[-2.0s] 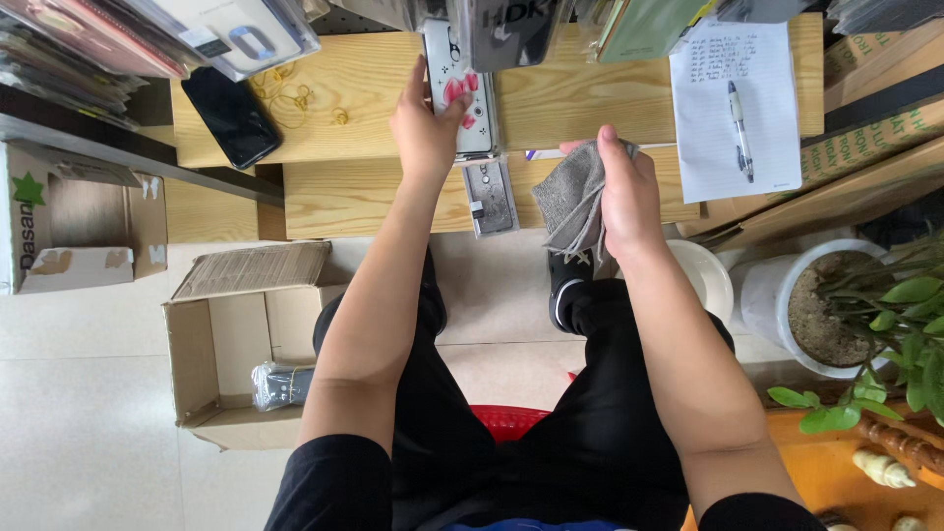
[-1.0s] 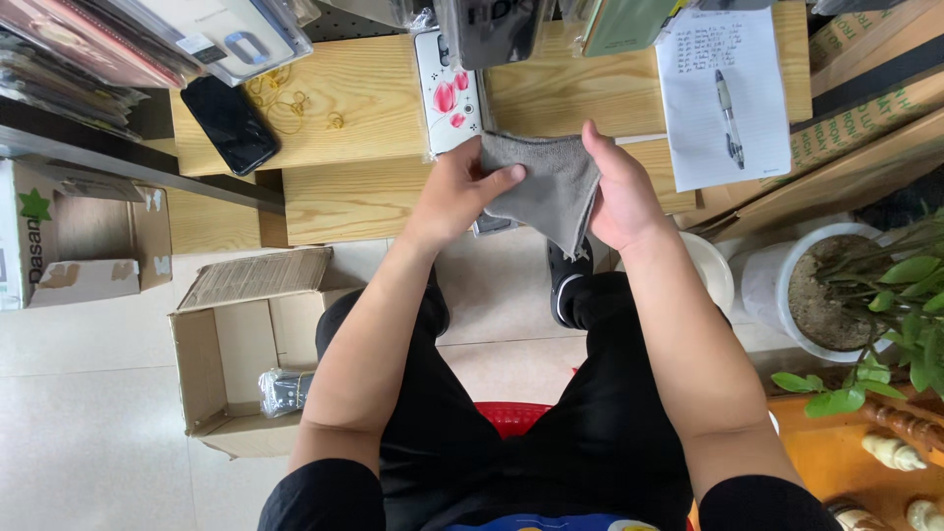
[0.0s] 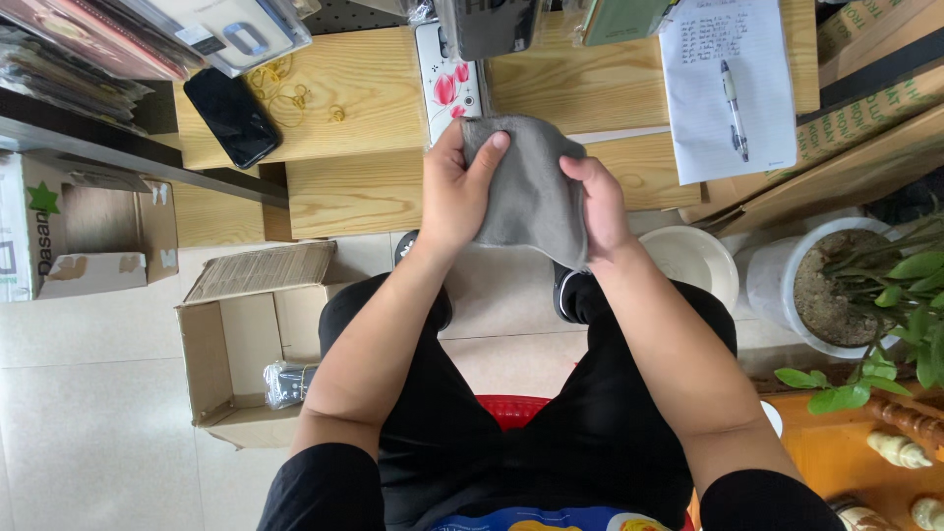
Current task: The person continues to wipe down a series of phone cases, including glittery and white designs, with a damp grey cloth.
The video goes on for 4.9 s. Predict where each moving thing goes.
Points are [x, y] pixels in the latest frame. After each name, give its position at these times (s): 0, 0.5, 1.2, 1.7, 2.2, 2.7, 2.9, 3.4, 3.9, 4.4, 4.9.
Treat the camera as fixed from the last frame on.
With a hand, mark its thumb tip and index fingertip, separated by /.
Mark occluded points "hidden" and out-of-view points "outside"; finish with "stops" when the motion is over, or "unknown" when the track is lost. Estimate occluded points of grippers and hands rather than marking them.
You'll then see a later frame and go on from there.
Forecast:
grey cloth: [528, 189] [581, 133] [590, 109] [671, 70] [594, 137] [477, 144] [494, 144] [514, 150] [451, 220] [520, 209] [494, 162]
glittery phone case in clear box: [487, 176] [490, 173] [523, 192] [559, 202] [519, 185] [436, 233] [438, 241] [456, 229] [416, 154] [382, 150] [447, 235]
left hand: [497, 141]/[490, 156] [520, 197]/[513, 210] [528, 228]/[518, 221] [546, 269]/[547, 228] [438, 143]/[528, 133] [419, 144]/[504, 131] [460, 159]/[532, 148] [479, 153]/[548, 148] [355, 124]/[468, 104] [336, 126]/[410, 88] [468, 156]/[521, 148]
right hand: [559, 160]/[525, 151] [643, 107]/[601, 93] [652, 80]/[607, 74] [712, 90]/[707, 80] [574, 129]/[551, 146] [450, 219]/[465, 128] [464, 236]/[477, 130] [493, 232]/[492, 143] [438, 304]/[412, 245] [559, 199]/[521, 192] [472, 243]/[460, 166]

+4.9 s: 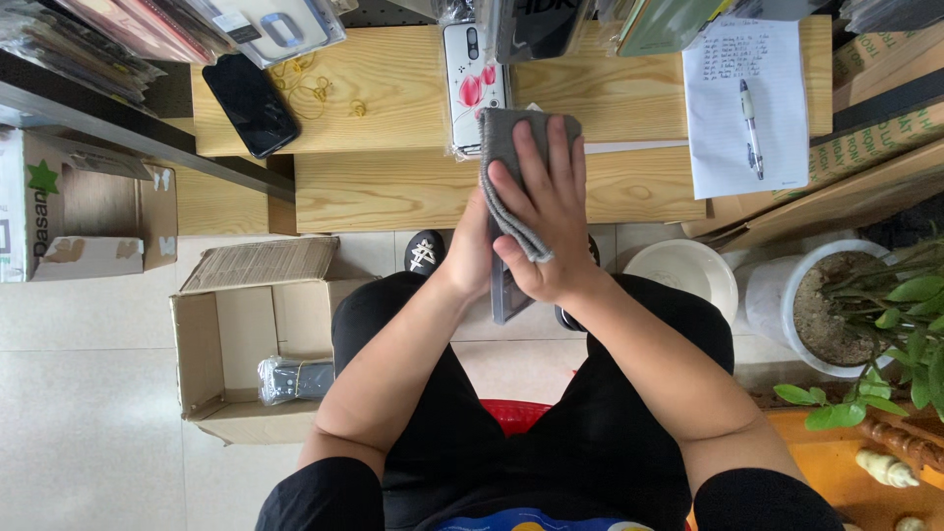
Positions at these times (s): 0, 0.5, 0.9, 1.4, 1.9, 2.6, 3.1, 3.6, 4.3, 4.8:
grey cloth: [524, 170] [467, 240] [469, 257] [529, 166] [498, 193] [521, 240] [544, 160] [495, 215] [535, 160] [517, 186]
glittery phone case in clear box: [509, 243] [451, 166] [404, 152] [512, 251] [469, 199] [407, 148] [513, 229] [432, 169] [511, 229] [505, 241]
left hand: [497, 162]/[550, 157] [372, 136]/[471, 109] [330, 129]/[409, 89] [492, 177]/[537, 165] [411, 148]/[495, 137] [334, 125]/[420, 88] [496, 200]/[528, 155] [353, 149]/[424, 97] [483, 159]/[543, 153] [456, 147]/[543, 152]
right hand: [496, 250]/[490, 172] [452, 321]/[423, 266] [495, 285]/[456, 254] [506, 244]/[500, 161] [486, 255]/[472, 194] [556, 225]/[526, 232] [538, 221]/[544, 135] [487, 258]/[482, 201] [541, 228]/[530, 141] [510, 279]/[477, 198]

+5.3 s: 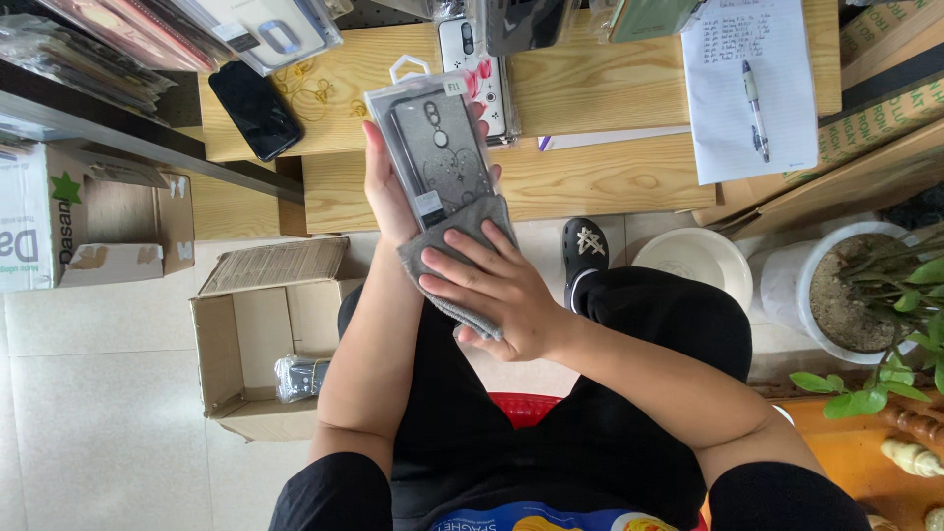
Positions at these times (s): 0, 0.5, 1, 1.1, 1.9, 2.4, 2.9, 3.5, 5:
grey cloth: [457, 263] [578, 196] [589, 158] [575, 173] [575, 252] [581, 182] [536, 262] [559, 240] [553, 171]
glittery phone case in clear box: [438, 162] [432, 156] [527, 230] [520, 222] [464, 161] [514, 207] [444, 150] [440, 142] [526, 241]
left hand: [360, 132]/[456, 102] [366, 113]/[421, 95] [498, 165]/[504, 142] [484, 158]/[496, 134] [417, 126]/[439, 104] [473, 151]/[470, 111] [391, 126]/[398, 107] [369, 111]/[402, 101] [497, 182]/[568, 173]
right hand: [460, 348]/[419, 290] [646, 180]/[600, 141] [612, 230]/[585, 135] [597, 249]/[565, 159] [654, 262]/[554, 195] [612, 227]/[564, 147] [581, 292]/[505, 240] [588, 237]/[527, 202] [520, 251]/[513, 168]

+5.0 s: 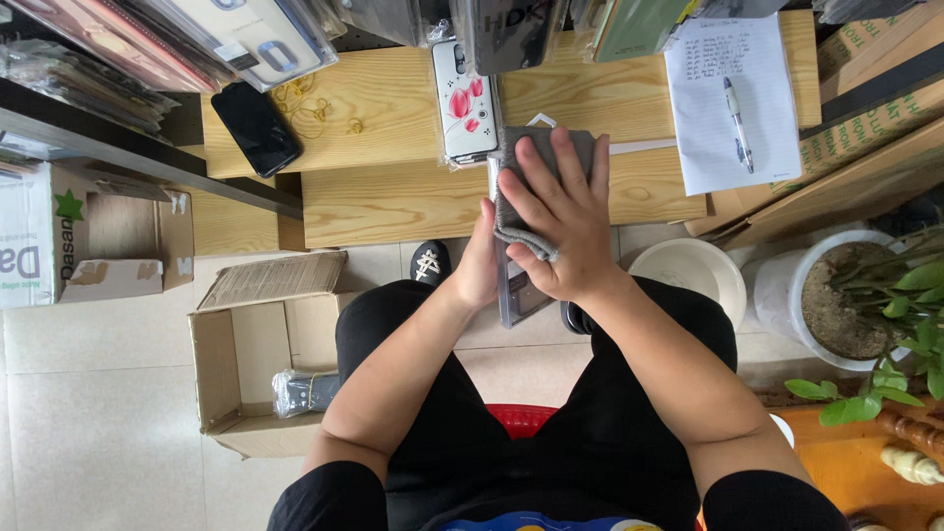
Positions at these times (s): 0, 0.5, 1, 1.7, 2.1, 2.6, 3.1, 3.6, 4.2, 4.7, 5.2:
grey cloth: [540, 180] [486, 241] [496, 274] [493, 208] [465, 265] [568, 204] [515, 193] [467, 254] [551, 216] [506, 173] [459, 241]
glittery phone case in clear box: [516, 248] [481, 181] [409, 162] [494, 208] [436, 173] [473, 197] [497, 211] [431, 174] [430, 181] [499, 252] [439, 174]
left hand: [487, 192]/[555, 182] [427, 181]/[522, 152] [342, 145]/[409, 106] [460, 165]/[469, 131] [403, 141]/[426, 142] [481, 157]/[440, 125] [478, 175]/[467, 138] [398, 141]/[407, 141] [374, 131]/[427, 126] [476, 155]/[529, 163] [359, 150]/[454, 120]
right hand: [509, 257]/[501, 178] [458, 324]/[427, 270] [528, 280]/[459, 255] [512, 281]/[476, 217] [484, 329]/[447, 282] [607, 189]/[570, 148] [532, 243]/[497, 188] [484, 300]/[449, 266] [596, 178]/[566, 172] [487, 246]/[473, 169] [450, 322]/[417, 265]

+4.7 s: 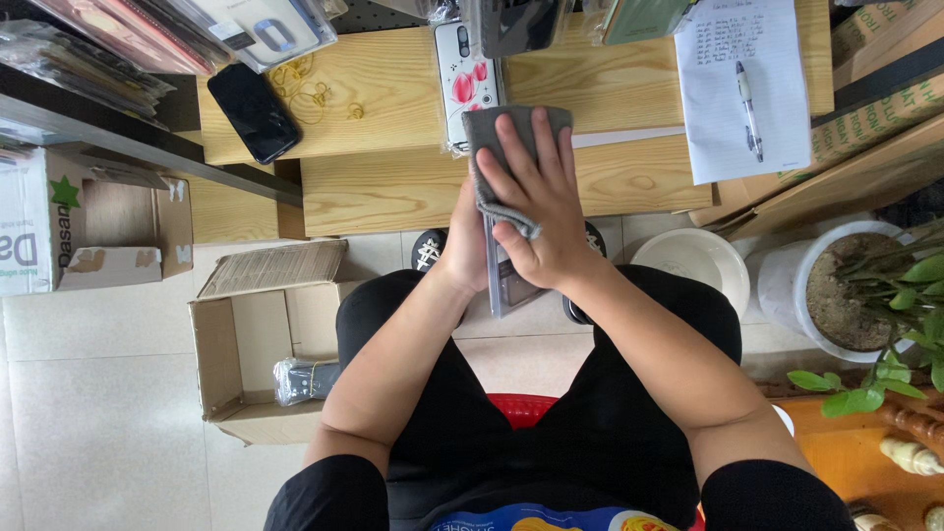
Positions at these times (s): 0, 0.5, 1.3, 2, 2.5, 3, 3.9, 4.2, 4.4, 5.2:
grey cloth: [512, 162] [463, 232] [481, 231] [508, 234] [530, 207] [507, 272] [511, 278] [518, 278] [539, 260] [535, 238]
glittery phone case in clear box: [504, 243] [443, 163] [434, 162] [407, 187] [417, 216] [376, 225] [378, 240] [387, 246] [422, 250] [448, 198]
left hand: [481, 143]/[536, 152] [361, 138]/[458, 107] [367, 154]/[456, 130] [321, 213]/[366, 167] [335, 251]/[357, 170] [331, 306]/[309, 191] [337, 334]/[310, 202] [349, 340]/[323, 210] [370, 349]/[358, 208] [383, 169]/[401, 143]
right hand: [492, 237]/[478, 157] [453, 314]/[421, 257] [468, 326]/[445, 252] [512, 244]/[491, 200] [550, 204]/[533, 195] [556, 264]/[506, 235] [548, 264]/[504, 241] [553, 265]/[511, 243] [576, 238]/[521, 217] [549, 256]/[516, 210]

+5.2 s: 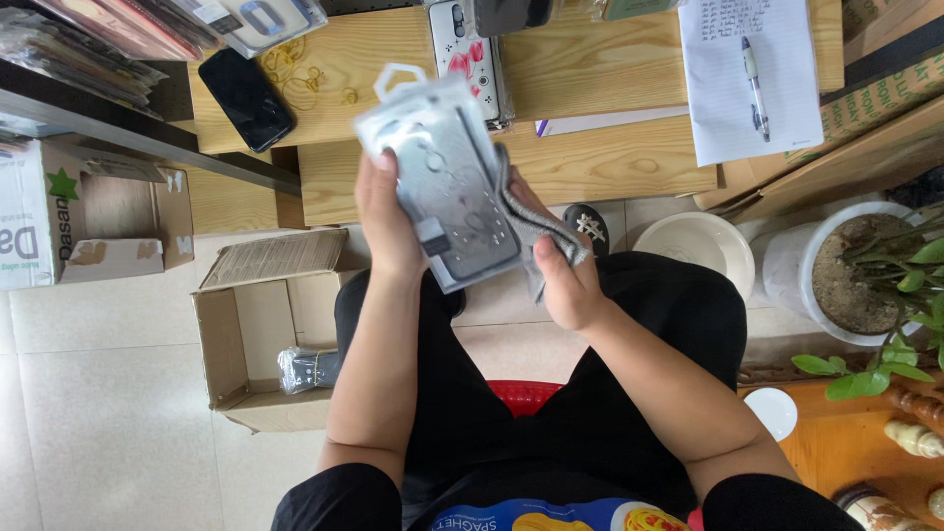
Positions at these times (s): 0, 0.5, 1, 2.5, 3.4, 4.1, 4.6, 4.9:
grey cloth: [531, 224] [612, 164] [615, 185] [590, 183] [569, 208] [538, 222] [536, 221] [571, 222]
glittery phone case in clear box: [443, 184] [542, 225] [556, 221] [520, 209] [490, 184] [453, 182] [451, 181] [455, 167]
left hand: [375, 155]/[393, 128] [514, 215]/[532, 180] [567, 288]/[556, 170] [579, 257]/[544, 165] [545, 228]/[489, 136] [524, 194]/[474, 138] [517, 184]/[465, 137] [511, 184]/[435, 120]
right hand: [545, 243]/[511, 196] [625, 201]/[614, 129] [666, 212]/[616, 143] [624, 215]/[575, 146] [600, 227]/[582, 187] [534, 259]/[531, 191] [527, 258]/[519, 197] [606, 185]/[621, 194]

